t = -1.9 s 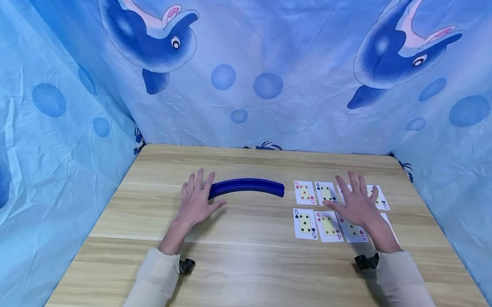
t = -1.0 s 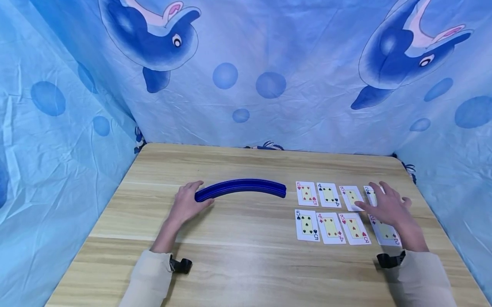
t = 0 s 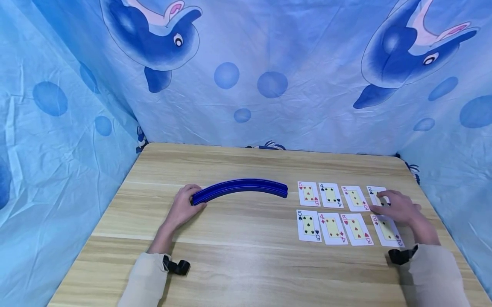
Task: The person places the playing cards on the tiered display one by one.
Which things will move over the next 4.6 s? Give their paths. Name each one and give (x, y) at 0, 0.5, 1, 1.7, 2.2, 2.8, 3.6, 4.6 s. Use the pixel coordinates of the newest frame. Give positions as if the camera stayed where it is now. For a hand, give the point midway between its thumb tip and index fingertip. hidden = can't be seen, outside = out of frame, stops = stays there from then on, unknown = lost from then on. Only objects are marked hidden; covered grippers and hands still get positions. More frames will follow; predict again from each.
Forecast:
two of spades playing card: (379, 198) (379, 198) (379, 198) (379, 197) (384, 197) (390, 198) (396, 196) (349, 176)
right hand: (374, 202) (376, 204) (377, 204) (377, 205) (380, 195) (389, 195) (402, 192) (354, 170)

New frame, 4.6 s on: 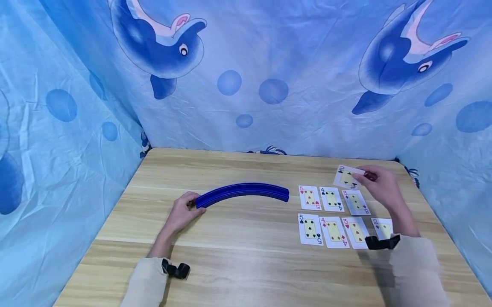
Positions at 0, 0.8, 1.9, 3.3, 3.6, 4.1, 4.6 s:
two of spades playing card: (348, 178) (309, 174) (259, 172) (210, 184) stops
right hand: (354, 173) (312, 168) (259, 166) (208, 177) stops

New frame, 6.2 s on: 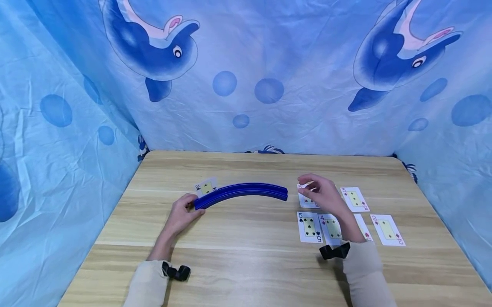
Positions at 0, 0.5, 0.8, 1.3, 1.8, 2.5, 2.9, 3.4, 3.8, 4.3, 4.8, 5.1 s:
two of diamonds playing card: (387, 230) (387, 230) (387, 230) (387, 230) (387, 230) (386, 227) (386, 226) (387, 226) (386, 225) (393, 222) stops
right hand: (295, 185) (324, 190) (346, 194) (374, 209) (377, 226) (380, 233) (379, 232) (381, 228) (383, 224) (392, 218) (402, 217) (401, 217)

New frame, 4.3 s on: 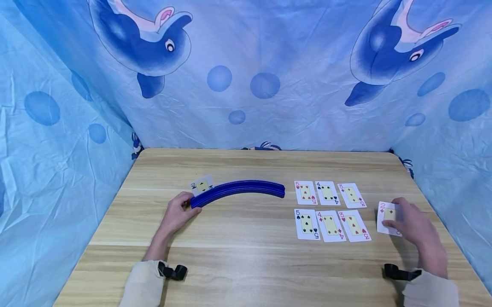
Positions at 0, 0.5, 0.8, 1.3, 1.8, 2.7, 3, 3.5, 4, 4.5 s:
two of diamonds playing card: (391, 218) (392, 217) (391, 216) (382, 206) (369, 194) (317, 187) (304, 186) (277, 185) (255, 185) (236, 187)
right hand: (389, 214) (398, 213) (398, 213) (391, 204) (375, 195) (322, 185) (306, 182) (280, 180) (256, 181) (236, 182)

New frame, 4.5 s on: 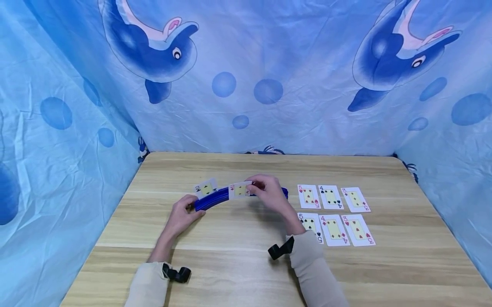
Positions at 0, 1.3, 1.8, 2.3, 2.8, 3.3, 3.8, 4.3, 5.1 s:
two of diamonds playing card: (241, 190) (210, 196) stops
right hand: (241, 186) (210, 192) (208, 194) (209, 192) (219, 185) (235, 190) (260, 192) (288, 190) (335, 182)

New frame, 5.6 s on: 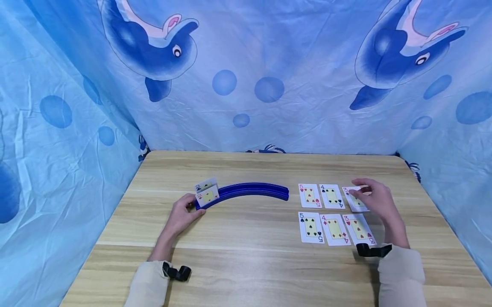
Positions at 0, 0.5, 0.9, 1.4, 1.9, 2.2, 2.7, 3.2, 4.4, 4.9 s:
three of diamonds playing card: (356, 200) (356, 200) (356, 200) (356, 200) (356, 200) (354, 198) (355, 198) (358, 197) (369, 194) (369, 191)
right hand: (350, 187) (349, 196) (349, 201) (349, 203) (349, 203) (349, 203) (349, 203) (353, 196) (373, 190) (377, 188)

